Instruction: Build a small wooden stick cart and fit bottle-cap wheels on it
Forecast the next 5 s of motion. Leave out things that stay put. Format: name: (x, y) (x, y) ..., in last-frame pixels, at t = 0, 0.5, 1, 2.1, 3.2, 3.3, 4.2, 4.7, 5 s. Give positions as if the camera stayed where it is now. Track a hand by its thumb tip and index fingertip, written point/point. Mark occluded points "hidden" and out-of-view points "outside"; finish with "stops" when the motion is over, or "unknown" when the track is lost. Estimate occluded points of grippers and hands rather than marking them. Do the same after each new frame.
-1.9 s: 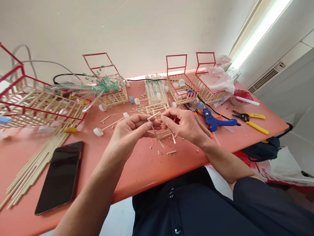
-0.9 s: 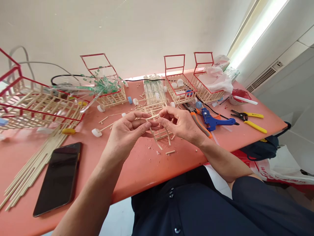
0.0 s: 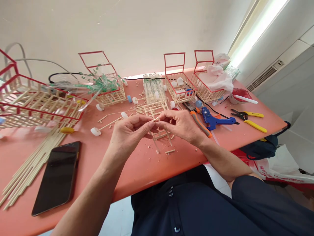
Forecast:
bent wooden stick with short crossbar: (167, 134) (169, 136) (170, 138) (172, 132) (169, 131) (167, 133) (162, 137) (173, 137) (173, 134)
bent wooden stick: (154, 138) (153, 138) (150, 138) (146, 132) hidden hidden (135, 130) (132, 135) (130, 137)
left hand: (160, 120)/(155, 122) (155, 121)/(154, 122) (155, 124)/(155, 126) (138, 124)/(141, 124) (146, 115)/(146, 117) (144, 114)/(146, 118) (145, 121)/(150, 126) (148, 125)/(150, 129) (124, 108)/(125, 124)
right hand: (149, 124)/(158, 127) (147, 130)/(160, 127) (146, 130)/(160, 128) (152, 120)/(161, 124) (149, 120)/(160, 123) (149, 122)/(159, 123) (151, 124)/(158, 127) (156, 124)/(164, 129) (159, 121)/(167, 125)

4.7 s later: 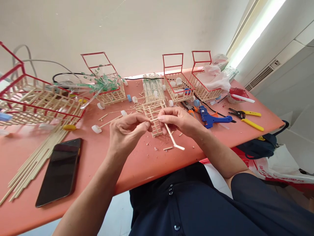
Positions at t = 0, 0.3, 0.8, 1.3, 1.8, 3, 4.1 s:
blue hot glue gun: (208, 118) (208, 118) (208, 118) (208, 118) (208, 118) (208, 118) (233, 98)
bent wooden stick with short crossbar: (170, 133) (169, 130) (166, 134) (164, 129) (159, 122) (135, 113) (143, 115)
bent wooden stick: (131, 131) (129, 134) (132, 129) (137, 123) (148, 147) stops
left hand: (146, 122)/(148, 126) (124, 106)/(125, 121) (129, 127)/(129, 130) (148, 116)/(142, 114) (163, 124)/(155, 114) (159, 120)/(152, 122) (164, 123)/(154, 128)
right hand: (153, 120)/(161, 125) (156, 117)/(164, 122) (152, 124)/(160, 126) (153, 118)/(158, 117) (160, 112)/(164, 108) (160, 110)/(160, 107) (225, 107)/(220, 110)

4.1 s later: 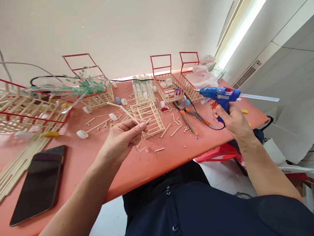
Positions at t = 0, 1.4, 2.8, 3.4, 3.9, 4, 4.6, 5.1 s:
blue hot glue gun: (221, 96) (182, 113) (182, 113) (182, 113) (183, 113) (183, 113) (183, 114) (201, 103)
right hand: (213, 104)/(209, 108) (183, 122)/(189, 130) (183, 123)/(193, 131) (183, 124)/(194, 130) (184, 125)/(193, 130) (183, 125)/(193, 131) (183, 124)/(193, 131) (201, 118)/(197, 108)

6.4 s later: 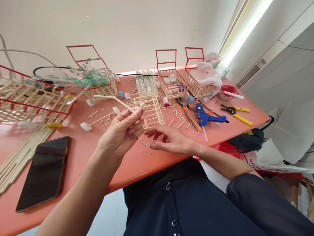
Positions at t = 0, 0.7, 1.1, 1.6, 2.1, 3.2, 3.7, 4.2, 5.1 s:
bent wooden stick with short crossbar: (125, 106) (127, 106) (129, 106) (122, 104) (126, 106) (141, 112) (144, 112) stops
bent wooden stick: (142, 141) (146, 141) (146, 144) (146, 137) (157, 132) (169, 109) (162, 109) (161, 111) (160, 112)
left hand: (146, 111)/(143, 111) (148, 113)/(145, 113) (152, 116)/(146, 116) (145, 112)/(140, 111) (149, 113)/(143, 116) (163, 122)/(154, 126) (158, 126)/(150, 131) stops
right hand: (144, 149)/(143, 137) (153, 147)/(155, 147) (155, 148)/(153, 153) (151, 141)/(151, 139) (159, 120)/(164, 120) (159, 98)/(160, 95) (155, 96)/(155, 95) (154, 99)/(156, 98) (152, 102)/(154, 102)

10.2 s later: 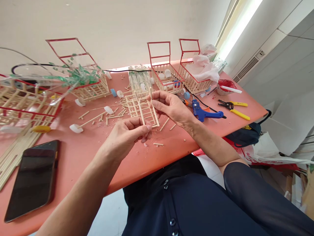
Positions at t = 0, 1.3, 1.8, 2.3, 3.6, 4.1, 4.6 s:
left hand: (156, 129)/(148, 134) (151, 127)/(145, 134) stops
right hand: (146, 102)/(147, 100) (143, 112)/(149, 105) (143, 112)/(151, 107) stops

